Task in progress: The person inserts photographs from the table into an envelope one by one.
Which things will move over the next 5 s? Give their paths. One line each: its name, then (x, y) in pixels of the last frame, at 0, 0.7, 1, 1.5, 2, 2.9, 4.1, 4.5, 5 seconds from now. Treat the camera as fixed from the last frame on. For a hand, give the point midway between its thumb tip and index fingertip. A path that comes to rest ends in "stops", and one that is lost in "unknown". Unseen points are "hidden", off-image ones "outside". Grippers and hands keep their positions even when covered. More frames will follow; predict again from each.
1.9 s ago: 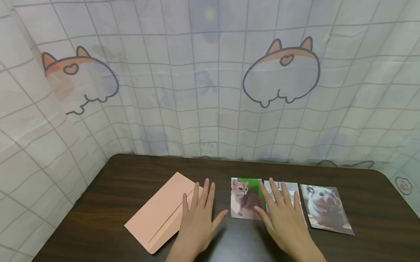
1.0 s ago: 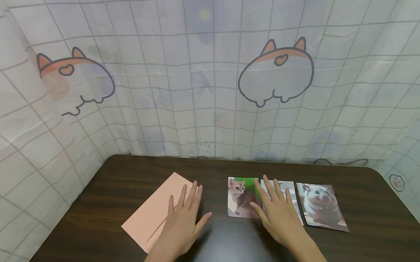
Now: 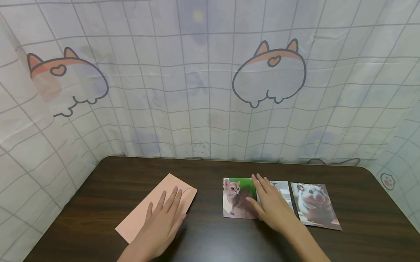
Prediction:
pink envelope: (155, 215) (155, 215) (155, 215) (155, 215) (155, 215) (157, 214) (158, 211) (159, 208) (161, 205)
left hand: (185, 199) (175, 199) (170, 201) (165, 204) (165, 204) (166, 204) (164, 201) (164, 198) (165, 194)
right hand: (248, 184) (247, 181) (248, 179) (248, 178) (248, 178) (248, 180) (249, 178) stops

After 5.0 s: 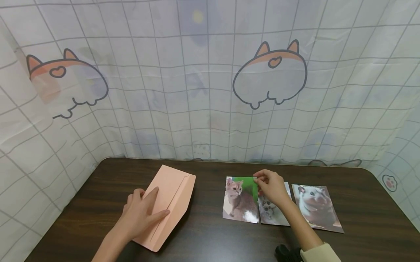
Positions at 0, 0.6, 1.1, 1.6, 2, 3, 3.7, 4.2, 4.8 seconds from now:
pink envelope: (161, 207) (164, 203) (168, 199) (172, 195) (176, 194) (181, 192) (186, 189) (190, 189) (196, 188)
left hand: (165, 196) (168, 193) (170, 190) (174, 186) (177, 185) (182, 183) (187, 181) (190, 181) (197, 180)
right hand: (252, 177) (252, 176) (253, 175) (253, 175) (254, 174) (257, 174) (259, 172) stops

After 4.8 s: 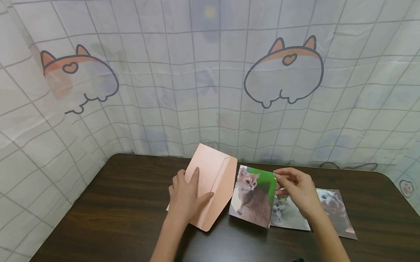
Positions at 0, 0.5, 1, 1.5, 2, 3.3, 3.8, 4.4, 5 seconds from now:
pink envelope: (204, 187) (207, 189) (210, 188) (210, 189) (211, 189) (216, 192) (218, 192) (222, 193) (224, 192)
ginger cat photo with green background: (253, 195) (253, 197) (249, 197) (245, 198) (242, 199) stops
left hand: (205, 179) (208, 180) (209, 180) (211, 180) (212, 181) (216, 182) (219, 183) (221, 183) (222, 182)
right hand: (271, 172) (271, 173) (268, 173) (264, 174) (261, 176) (259, 176) stops

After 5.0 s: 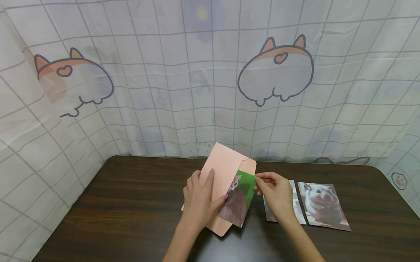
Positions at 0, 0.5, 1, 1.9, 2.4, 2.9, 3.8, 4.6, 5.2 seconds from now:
pink envelope: (220, 190) (222, 189) (224, 190) (227, 191) (229, 192) (232, 193) (233, 192) (225, 191) (223, 191)
ginger cat photo with green background: (238, 198) (238, 197) (239, 196) (241, 196) (241, 195) (244, 193) (244, 192) (236, 189) (234, 188)
left hand: (219, 181) (220, 181) (222, 181) (224, 182) (226, 184) (229, 184) (230, 185) (223, 183) (220, 182)
right hand: (253, 175) (252, 176) (252, 175) (253, 174) (252, 175) (251, 174) (251, 173) (257, 168) (264, 164)

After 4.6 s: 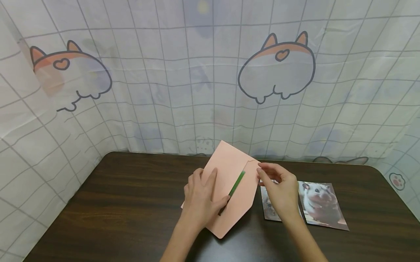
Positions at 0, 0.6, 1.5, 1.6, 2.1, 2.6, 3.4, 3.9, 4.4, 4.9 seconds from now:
right hand: (256, 167) (264, 163) (277, 163) (278, 162) (283, 166) (284, 168) (285, 173) (286, 175) stops

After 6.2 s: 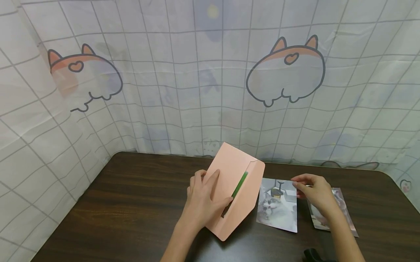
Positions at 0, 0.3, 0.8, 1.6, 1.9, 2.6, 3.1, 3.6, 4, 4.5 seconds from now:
pink envelope: (226, 191) (224, 189) (221, 188) (216, 187) (214, 186) (212, 186) (213, 187) (215, 188) (218, 189) (219, 190)
ginger cat photo with green background: (238, 187) (235, 186) (233, 185) (228, 183) (226, 183) (224, 184) (224, 185) (227, 185) (230, 187) (231, 187)
gray and white cat photo: (278, 204) (276, 203) (274, 203) (272, 202) (271, 201) (269, 201) (268, 201) (265, 203) (260, 206) (258, 208)
left hand: (223, 182) (221, 181) (219, 180) (215, 178) (213, 178) (211, 179) (211, 179) (213, 180) (216, 181) (218, 181)
right hand: (289, 181) (289, 180) (287, 179) (286, 179) (285, 179) (285, 178) (284, 177) (280, 177) (275, 179) (272, 179)

